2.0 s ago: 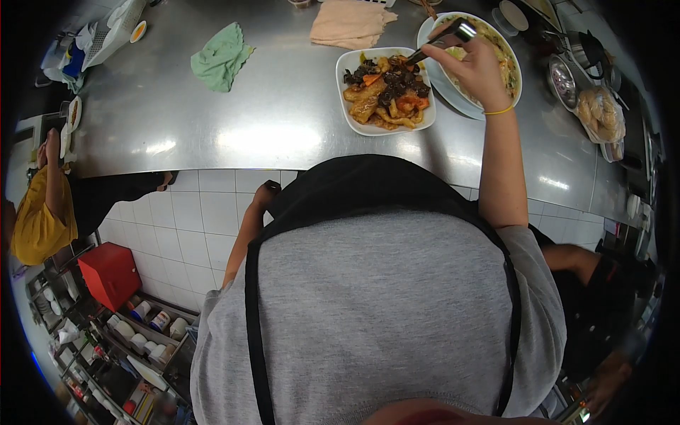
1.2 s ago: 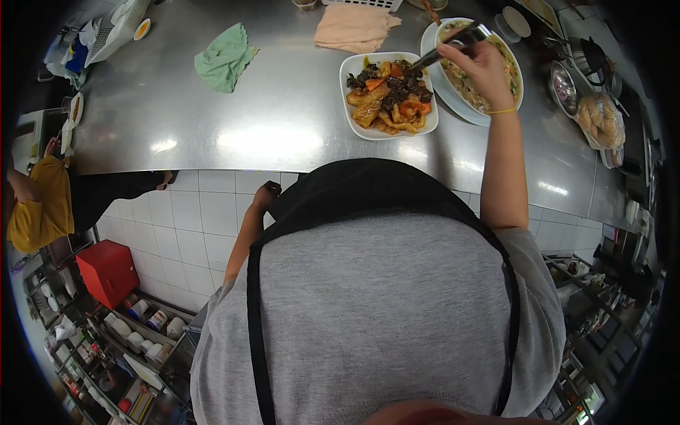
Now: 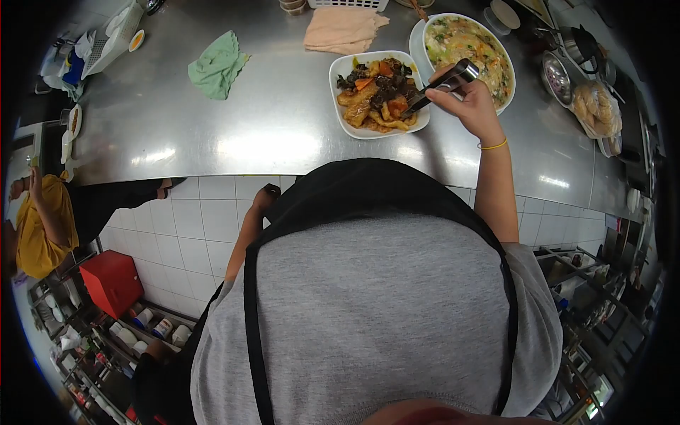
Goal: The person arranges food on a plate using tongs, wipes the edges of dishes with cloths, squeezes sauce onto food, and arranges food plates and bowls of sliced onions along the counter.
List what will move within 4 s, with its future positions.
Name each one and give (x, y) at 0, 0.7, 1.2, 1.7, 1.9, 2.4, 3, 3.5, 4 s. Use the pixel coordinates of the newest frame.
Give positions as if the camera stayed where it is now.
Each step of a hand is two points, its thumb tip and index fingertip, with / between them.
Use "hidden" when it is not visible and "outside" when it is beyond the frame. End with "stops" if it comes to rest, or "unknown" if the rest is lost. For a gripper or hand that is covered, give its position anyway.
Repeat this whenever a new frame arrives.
metal tongs: (442, 86) (434, 76) (459, 77) (433, 59) (419, 63) (432, 80) (457, 73) (447, 95) (457, 92)
right hand: (431, 94)/(435, 83) (421, 83)/(422, 73) (452, 80)/(454, 64) (424, 65)/(427, 50) (410, 71)/(412, 59) (417, 90)/(420, 77) (446, 79)/(449, 64) (435, 106)/(437, 90) (442, 99)/(452, 90)

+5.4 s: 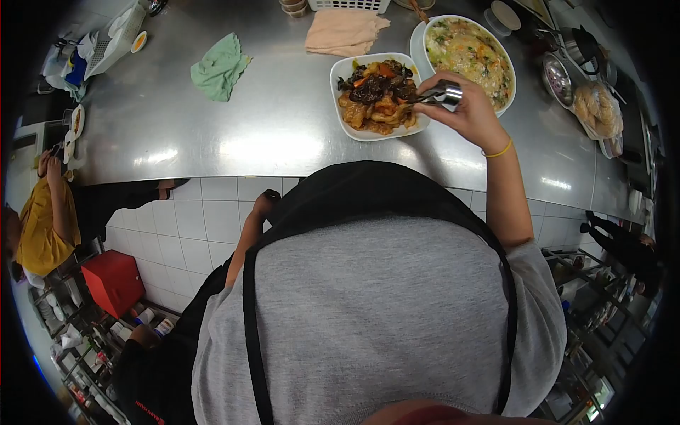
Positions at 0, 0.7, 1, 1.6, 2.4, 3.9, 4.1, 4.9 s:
metal tongs: (436, 96) (454, 80) (432, 105) (452, 101) outside hidden hidden hidden
green cloth: (219, 68) (219, 68) (219, 68) (219, 68) (219, 68) (328, 38) stops
left hand: (282, 201)/(280, 199) (284, 202)/(280, 200) (285, 200)/(281, 198) (285, 201)/(281, 198) (264, 195)/(271, 194) (334, 80)/(340, 77) (332, 79)/(338, 77) (329, 82)/(332, 76)
right hand: (419, 112)/(424, 96) (438, 93)/(442, 74) (417, 120)/(423, 104) (438, 109)/(444, 98) outside (345, 61)/(349, 56) (345, 60)/(344, 59) (365, 66)/(362, 57)

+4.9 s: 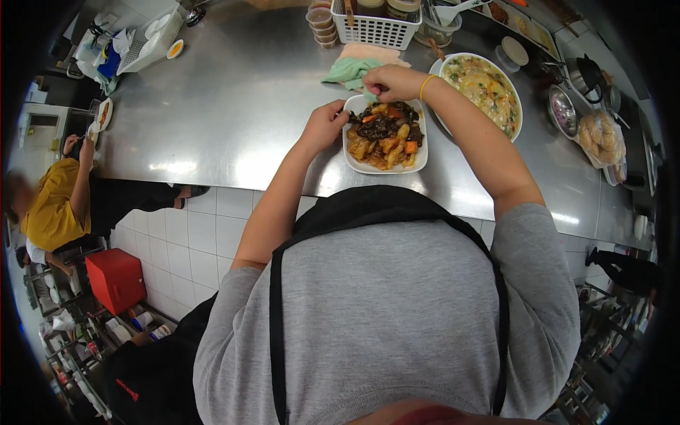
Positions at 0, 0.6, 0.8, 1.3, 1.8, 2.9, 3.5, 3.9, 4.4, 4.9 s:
square white plate of stir-fry: (385, 135) (371, 130) stops
green cloth: (351, 74) (359, 73) (359, 74) (360, 73) (372, 77) (412, 107) (390, 88) (387, 86) (423, 135) (417, 121)
left hand: (349, 113)/(352, 107) (331, 111)/(337, 107) stops
right hand: (382, 100)/(380, 91) (391, 89)/(382, 83) (393, 91)/(385, 87) (392, 94)/(378, 92) (412, 108)/(402, 106) (425, 126)/(418, 127) (406, 104)/(402, 102) (410, 118)/(406, 117) (422, 135)/(415, 135) (407, 156)/(406, 156)

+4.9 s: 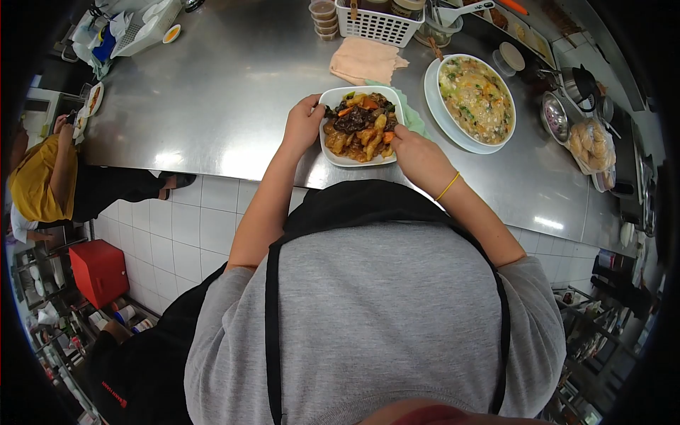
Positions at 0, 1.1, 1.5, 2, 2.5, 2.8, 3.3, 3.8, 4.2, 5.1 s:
square white plate of stir-fry: (361, 126) (332, 94) (332, 94) (332, 94) (330, 94) (330, 94) (331, 95) (330, 95) (331, 97) (338, 98)
green cloth: (411, 117) (412, 132) (402, 150) (432, 115) (395, 110) (387, 104) (402, 116) (399, 113) (393, 117) (352, 156)
left hand: (323, 106)/(326, 98) (349, 109)/(335, 78) (403, 130)/(400, 137) (284, 82)/(280, 75) (289, 90)/(296, 93) (287, 90)/(298, 90) (287, 89)/(296, 88) (286, 89)/(295, 88) (288, 88)/(296, 90) (293, 97)/(297, 95)
right hand: (401, 150)/(399, 150) (433, 130)/(422, 115) (446, 127)/(455, 110) (454, 109)/(436, 84) (378, 78)/(384, 76) (373, 87)/(378, 75) (380, 84)/(374, 79) (379, 84)/(368, 82) (379, 86)/(373, 86) (347, 134)/(345, 132)

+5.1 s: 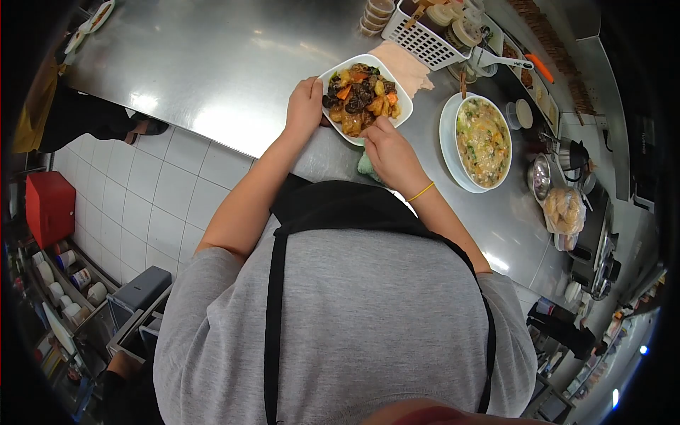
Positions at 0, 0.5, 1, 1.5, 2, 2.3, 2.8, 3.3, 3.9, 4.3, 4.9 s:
green cloth: (369, 165) (369, 170) (422, 127) (406, 132) (403, 153) (400, 154) (409, 158) (396, 154) (406, 155) stops
seasoning shaker bottle: (438, 17) (438, 17) (438, 17) (438, 17) (438, 17) (438, 17) (438, 17) (438, 17) (441, 16) (447, 8) (419, 71)
left hand: (318, 80)/(320, 79) (318, 88)/(325, 88) (319, 87)/(324, 87) (317, 85)/(323, 80) (320, 86)/(326, 80) (320, 88)/(327, 82) (320, 88)/(324, 82) (275, 91)/(262, 79) (260, 98)/(247, 84) (262, 100)/(251, 84) (264, 101)/(253, 83)
right hand: (368, 140)/(366, 137) (370, 142)/(366, 139) (418, 96)/(409, 91) (407, 116)/(402, 113) (401, 124)/(394, 122) (395, 126)/(390, 126) (436, 136)/(429, 127) (404, 171)/(410, 165) (433, 19)/(452, 2) (438, 11)/(457, 4) (422, 91)/(418, 59)

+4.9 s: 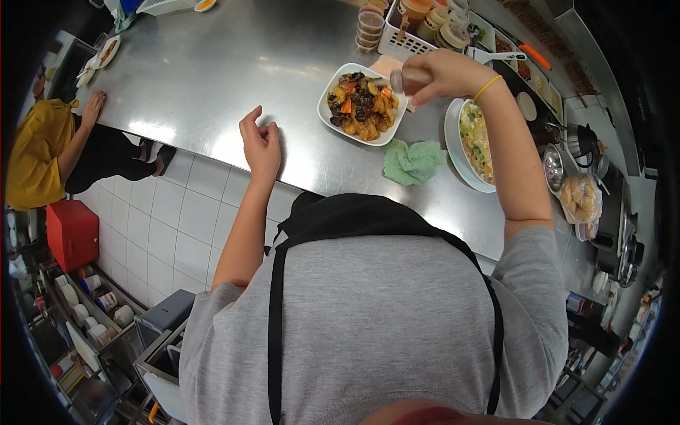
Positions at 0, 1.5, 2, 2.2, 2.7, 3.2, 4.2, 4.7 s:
square white plate of stir-fry: (362, 104) (362, 104) (362, 104) (362, 104) (362, 104) (363, 105) (325, 125) (329, 126)
green cloth: (413, 161) (413, 161) (413, 161) (413, 161) (410, 171) (513, 223) (509, 221) (440, 184)
seasoning shaker bottle: (412, 80) outside (424, 22) stops
left hand: (274, 124)/(262, 109) (271, 127)/(267, 116) (271, 126)/(268, 117) (273, 126)/(269, 115) (324, 135)/(324, 118) (319, 117)/(321, 115) (282, 138)/(289, 127) (286, 136)/(293, 126)
right hand: (416, 98)/(409, 68) outside (426, 29)/(440, 6) (440, 98)/(450, 96) (425, 186)/(433, 184) (529, 212)/(532, 206) (520, 217)/(524, 217) (431, 153)/(431, 142)

